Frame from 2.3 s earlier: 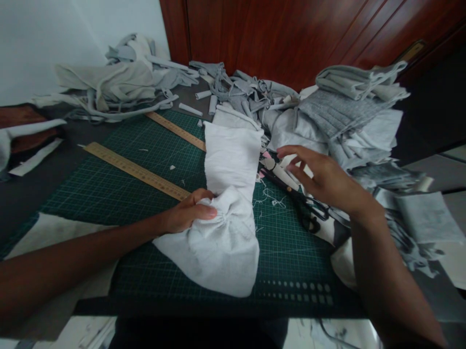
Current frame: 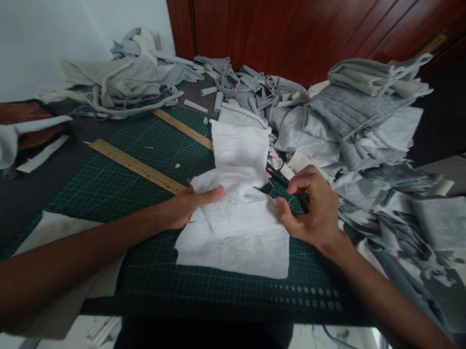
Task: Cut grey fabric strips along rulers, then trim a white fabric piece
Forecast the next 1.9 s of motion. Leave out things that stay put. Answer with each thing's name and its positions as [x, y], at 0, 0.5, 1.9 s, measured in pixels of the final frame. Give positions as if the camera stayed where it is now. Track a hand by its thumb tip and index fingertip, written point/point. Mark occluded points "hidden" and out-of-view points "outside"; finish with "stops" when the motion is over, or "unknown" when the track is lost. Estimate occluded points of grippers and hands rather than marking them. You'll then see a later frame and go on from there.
left hand: [228, 188]/[233, 192] [232, 197]/[237, 205] [232, 184]/[233, 187]
right hand: [275, 200]/[285, 199] [244, 216]/[255, 209] [283, 208]/[284, 217]

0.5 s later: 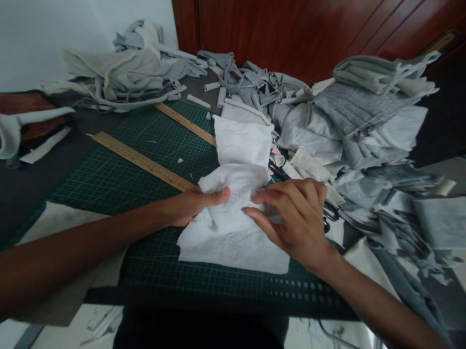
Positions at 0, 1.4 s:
left hand: [235, 191]/[240, 200] [235, 179]/[235, 182]
right hand: [247, 210]/[258, 203] [288, 201]/[287, 211]

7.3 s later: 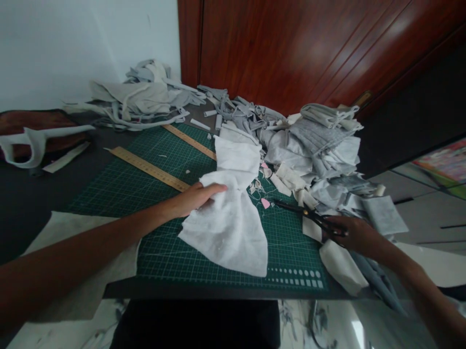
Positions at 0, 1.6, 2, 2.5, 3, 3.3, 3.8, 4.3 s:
black tailor's scissors: [306, 212] [250, 206] [249, 208] [248, 211] [249, 211] [249, 211] [253, 203] [250, 208]
left hand: [227, 187]/[223, 195] [224, 210]/[221, 211] [228, 209]/[233, 209] [226, 208]/[233, 212] [225, 211]/[230, 217] [223, 211]/[229, 215] [221, 199]/[224, 204] [222, 204]/[225, 210]
right hand: [330, 233]/[322, 226] [267, 221]/[264, 211] [266, 220]/[263, 212] [263, 220]/[262, 214] [264, 217]/[266, 214] [264, 217]/[266, 215] [266, 221]/[266, 210] [265, 220]/[264, 211]

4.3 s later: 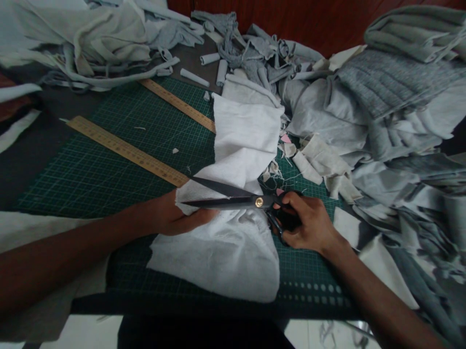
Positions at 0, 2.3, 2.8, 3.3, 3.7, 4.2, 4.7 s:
black tailor's scissors: [259, 202] [257, 210] [259, 204] [275, 185] [283, 192] stops
right hand: [278, 220]/[279, 209] [275, 218]/[279, 217] [281, 218]/[278, 213] [282, 212]/[288, 202] [297, 206]/[303, 201] stops

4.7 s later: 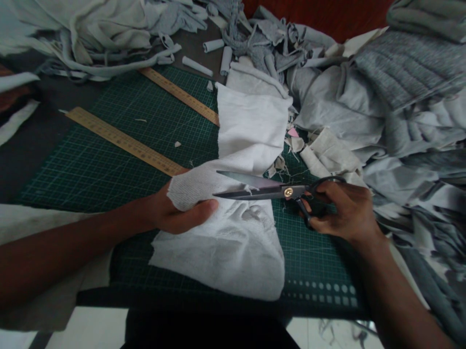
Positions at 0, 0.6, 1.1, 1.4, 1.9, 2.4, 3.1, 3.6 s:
white fabric piece: [234, 202] [234, 202] [234, 201] [234, 201] [234, 200] [235, 199] [237, 189] [232, 194]
black tailor's scissors: [288, 192] [275, 194] [268, 190] [270, 187] [268, 186] [270, 186] [283, 171] [291, 175]
left hand: [212, 201]/[202, 213] [214, 202]/[210, 212] [214, 191]/[210, 207] [212, 186]/[204, 202] [212, 185]/[197, 202] [213, 180]/[193, 198] [220, 157]/[214, 170] [214, 166]/[192, 191]
right hand: [306, 201]/[312, 199] [292, 211]/[295, 203] [285, 214]/[287, 205] [284, 213]/[287, 203] [284, 214]/[287, 204] [286, 214]/[290, 205] [291, 204]/[298, 196] [296, 205]/[302, 196]

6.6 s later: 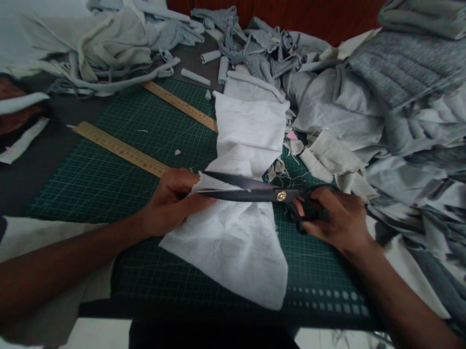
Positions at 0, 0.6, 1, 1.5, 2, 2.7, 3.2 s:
black tailor's scissors: [281, 196] [281, 195] [279, 195] [280, 194] [301, 180] [286, 196] [283, 198]

